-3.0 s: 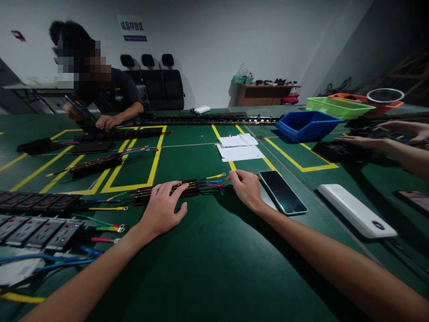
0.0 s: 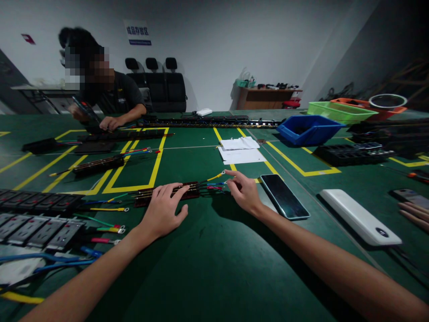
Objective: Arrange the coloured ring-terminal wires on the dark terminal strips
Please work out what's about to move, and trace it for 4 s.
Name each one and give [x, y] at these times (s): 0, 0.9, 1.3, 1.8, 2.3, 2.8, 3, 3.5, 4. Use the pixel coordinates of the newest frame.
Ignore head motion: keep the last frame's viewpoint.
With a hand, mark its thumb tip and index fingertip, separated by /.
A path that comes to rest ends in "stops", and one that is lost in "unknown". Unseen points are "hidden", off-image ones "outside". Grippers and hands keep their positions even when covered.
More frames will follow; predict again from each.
right hand: [228, 180]/[223, 173] [230, 175]/[225, 178] [229, 180]/[223, 173] [228, 180]/[223, 172] [226, 179]/[222, 175] [226, 179]/[222, 176] [227, 179]/[222, 173] [235, 174]/[228, 182] [229, 175]/[225, 185]

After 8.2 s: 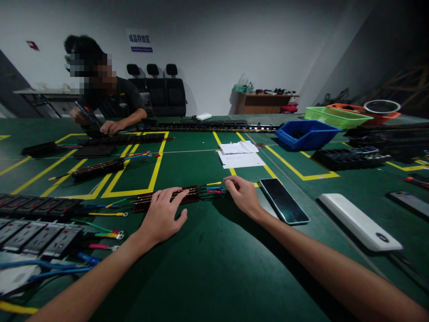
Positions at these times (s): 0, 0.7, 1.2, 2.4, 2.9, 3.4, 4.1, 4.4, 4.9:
right hand: [227, 180]/[223, 183] [228, 180]/[228, 189] [224, 182]/[225, 189] [229, 180]/[225, 183] [227, 181]/[223, 184] [227, 180]/[224, 184] [225, 184]/[229, 198] [226, 182]/[227, 186] [225, 181]/[226, 188]

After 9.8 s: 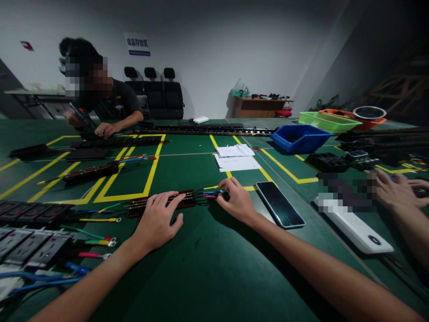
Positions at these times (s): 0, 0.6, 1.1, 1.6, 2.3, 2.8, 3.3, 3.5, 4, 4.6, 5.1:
right hand: [221, 194]/[220, 189] [221, 188]/[219, 190] [222, 189]/[223, 191] [223, 188]/[223, 194] [223, 186]/[223, 196] [222, 189]/[222, 187] [223, 185]/[223, 188] [222, 186]/[221, 189] [223, 186]/[222, 193] [222, 186]/[224, 197] [223, 185]/[222, 191]

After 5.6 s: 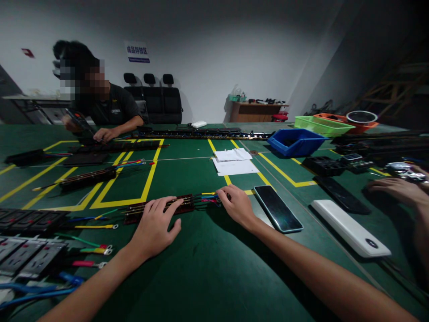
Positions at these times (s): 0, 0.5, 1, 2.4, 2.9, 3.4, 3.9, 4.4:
right hand: [221, 190]/[218, 196] [223, 195]/[220, 187] stops

